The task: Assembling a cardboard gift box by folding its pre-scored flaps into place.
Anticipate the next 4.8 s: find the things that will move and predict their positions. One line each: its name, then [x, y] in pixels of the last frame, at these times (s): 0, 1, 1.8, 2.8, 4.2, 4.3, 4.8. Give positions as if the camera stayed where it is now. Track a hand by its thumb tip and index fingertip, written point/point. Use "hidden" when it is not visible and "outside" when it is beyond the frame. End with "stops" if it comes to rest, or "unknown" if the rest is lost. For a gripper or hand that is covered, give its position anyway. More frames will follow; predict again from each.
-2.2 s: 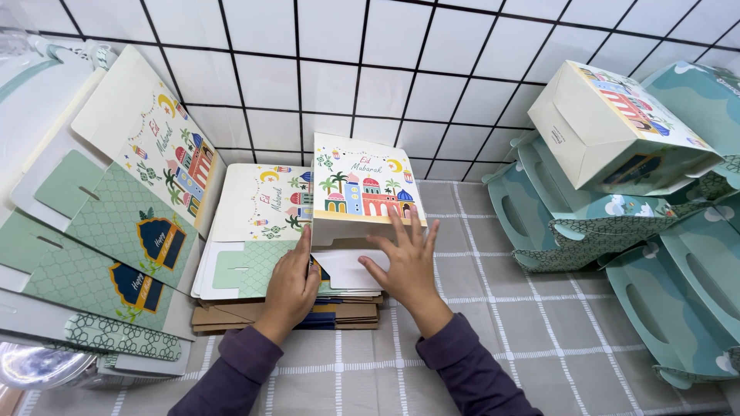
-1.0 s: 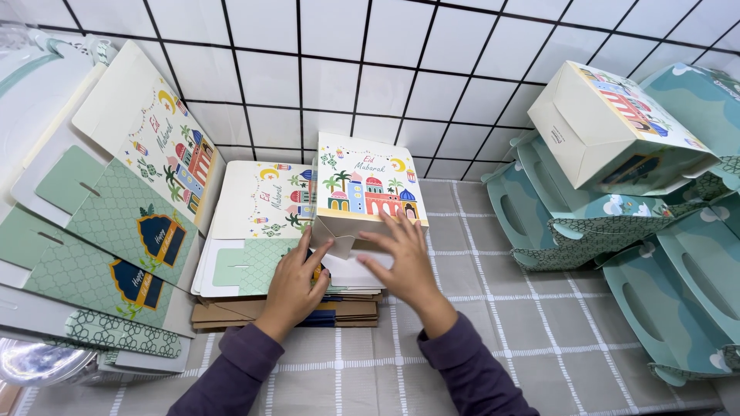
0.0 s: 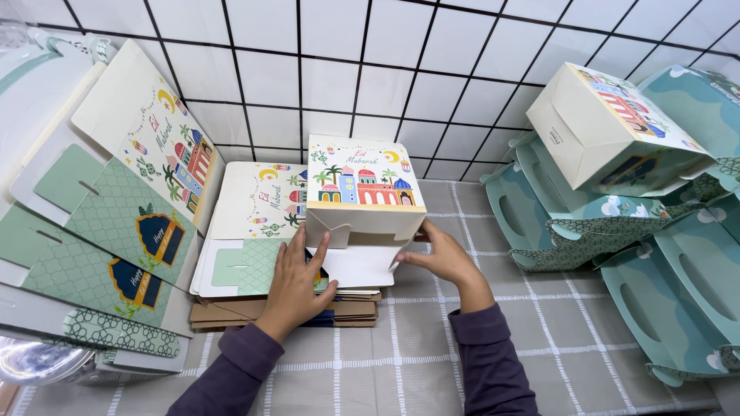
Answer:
cream Eid Mubarak cardboard gift box: [363, 206] [358, 212] [358, 210] [332, 220] [358, 206] [360, 205] [347, 198]
left hand: [336, 281]/[330, 233] [333, 297]/[320, 236] [337, 295]/[324, 236] [314, 254]/[241, 220] [299, 259]/[295, 218] [300, 260]/[298, 217] [310, 255]/[301, 247]
right hand: [394, 259]/[414, 216] [383, 231]/[410, 208] [381, 241]/[416, 206] [364, 252]/[401, 201] [387, 232]/[426, 204] [389, 233]/[428, 204] [399, 273]/[387, 239]

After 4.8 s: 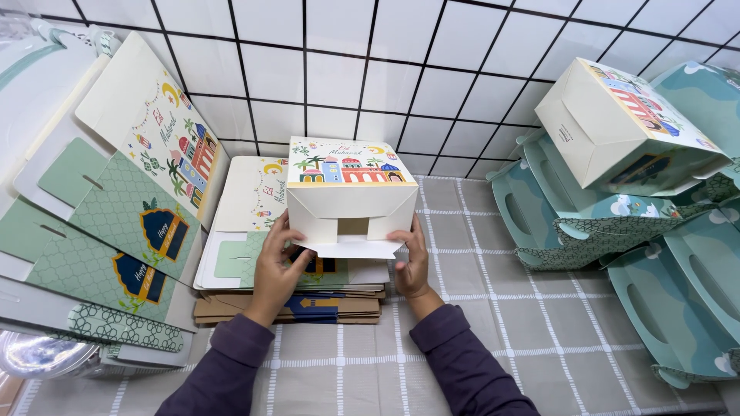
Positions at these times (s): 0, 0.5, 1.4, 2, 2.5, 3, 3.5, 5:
cream Eid Mubarak cardboard gift box: [350, 194] [350, 196] [353, 193] [374, 196] [380, 199] [379, 195] [369, 187] [368, 200]
left hand: [312, 251]/[303, 243] [313, 250]/[288, 237] [332, 218]/[277, 186] [356, 200]/[295, 150] [359, 203]/[304, 157] [360, 202]/[303, 151] [348, 196]/[296, 149] [352, 251]/[301, 146]
right hand: [401, 270]/[390, 236] [385, 241]/[403, 240] [380, 206]/[424, 180] [393, 192]/[455, 159] [393, 200]/[467, 157] [390, 201]/[473, 152] [391, 200]/[457, 152] [378, 256]/[440, 156]

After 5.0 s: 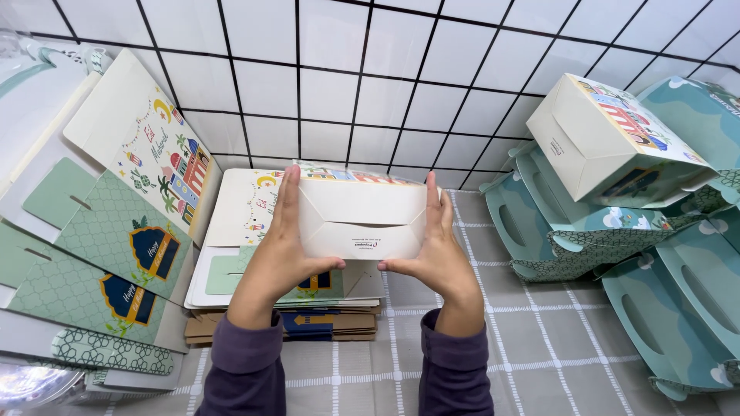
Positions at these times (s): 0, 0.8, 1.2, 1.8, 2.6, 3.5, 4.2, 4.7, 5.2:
cream Eid Mubarak cardboard gift box: [362, 215] [354, 227] [349, 239] [365, 202] [380, 215] [383, 217] [382, 212] [382, 211] [376, 213]
left hand: [346, 267]/[294, 162] [330, 274]/[327, 187] [358, 270]/[297, 168] [324, 243]/[284, 161] [347, 255]/[311, 189] [354, 262]/[330, 205] [376, 272]/[348, 228] [374, 268]/[353, 224] [360, 263]/[342, 218]
right hand: [373, 271]/[434, 170] [373, 281]/[391, 193] [373, 268]/[402, 185] [394, 225]/[453, 177] [401, 228]/[481, 176] [393, 238]/[468, 171] [397, 243]/[467, 175] [397, 242]/[466, 177] [402, 232]/[460, 175]

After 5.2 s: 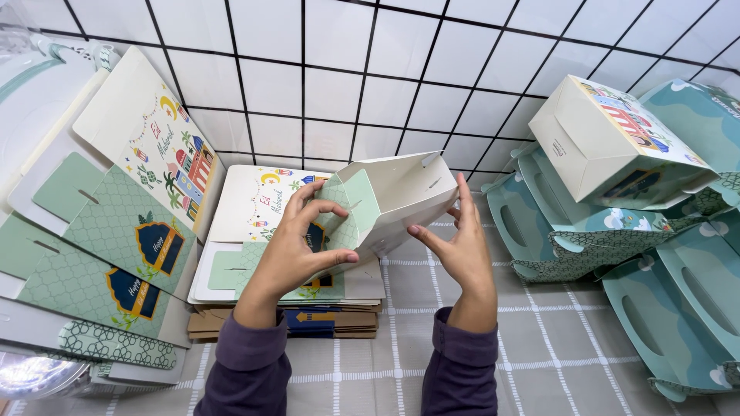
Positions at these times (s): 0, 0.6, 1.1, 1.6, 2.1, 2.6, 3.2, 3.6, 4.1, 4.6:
cream Eid Mubarak cardboard gift box: [379, 211] [375, 217] [372, 219] [377, 223] [385, 227] [394, 230] [391, 236] [392, 234] [388, 228] [376, 238]
left hand: [363, 260]/[345, 216] [345, 268]/[334, 197] [331, 271]/[327, 220] [341, 270]/[340, 215] [358, 277]/[360, 220] [365, 276]/[355, 198] [380, 286]/[376, 241] [382, 282]/[374, 223] [307, 273]/[289, 210] [288, 279]/[275, 219]
right hand: [404, 230]/[463, 175] [422, 229]/[455, 190] [429, 210]/[449, 191] [424, 216]/[405, 205] [368, 255]/[374, 222] [381, 252]/[380, 231] [399, 251]/[396, 241] [399, 247]/[396, 235] [479, 270]/[501, 206] [460, 285]/[488, 219]

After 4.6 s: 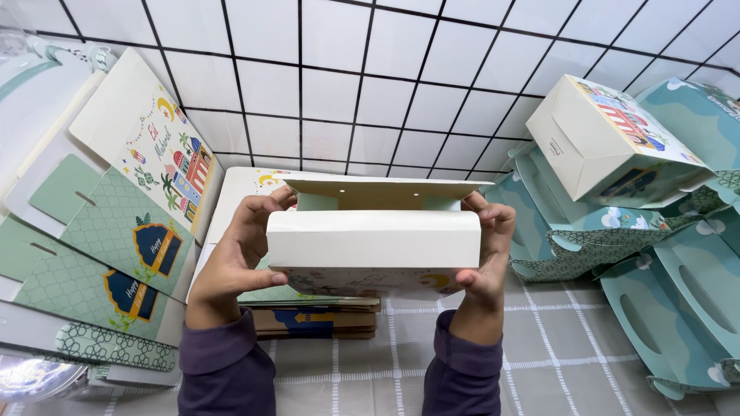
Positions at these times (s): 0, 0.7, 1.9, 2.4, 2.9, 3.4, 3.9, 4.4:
left hand: [287, 278]/[274, 218] [290, 281]/[287, 229] [279, 285]/[274, 241] [285, 298]/[281, 248] [320, 287]/[317, 237] [341, 284]/[337, 230] [359, 271]/[348, 215] [362, 284]/[353, 235]
right hand: [458, 284]/[486, 218] [451, 273]/[464, 227] [435, 288]/[462, 236] [435, 303]/[464, 255] [420, 253]/[433, 237] [423, 237]/[418, 226] [415, 232]/[414, 238] [393, 231]/[411, 225]

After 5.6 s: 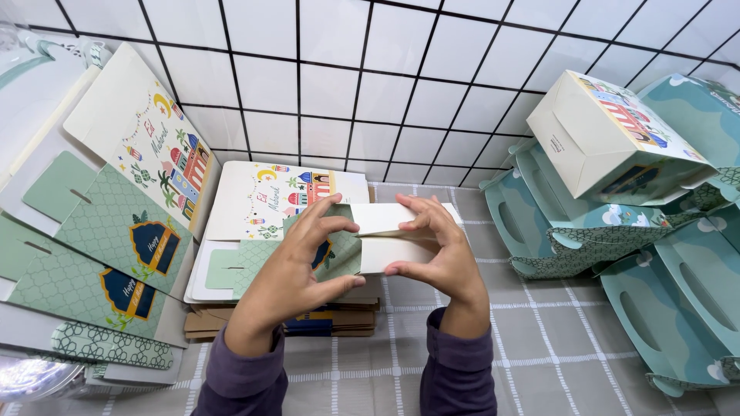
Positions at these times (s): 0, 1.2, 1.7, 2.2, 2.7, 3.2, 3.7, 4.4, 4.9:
cream Eid Mubarak cardboard gift box: [382, 239] [362, 229] [356, 245] [353, 269] [338, 228] [340, 216] stops
left hand: [362, 280]/[359, 225] [279, 251]/[282, 206] [259, 254]/[269, 206] [264, 240]/[290, 200] [258, 220]/[267, 177] [278, 235]/[276, 190] [275, 233]/[275, 192] [286, 225]/[278, 194] [282, 219]/[275, 192]
right hand: [379, 272]/[402, 234] [420, 321]/[497, 199] [406, 298]/[439, 251] [398, 325]/[431, 277] [383, 244]/[417, 214] [396, 228]/[407, 216] [416, 213]/[419, 197] [406, 222]/[408, 216] [385, 255]/[403, 216]

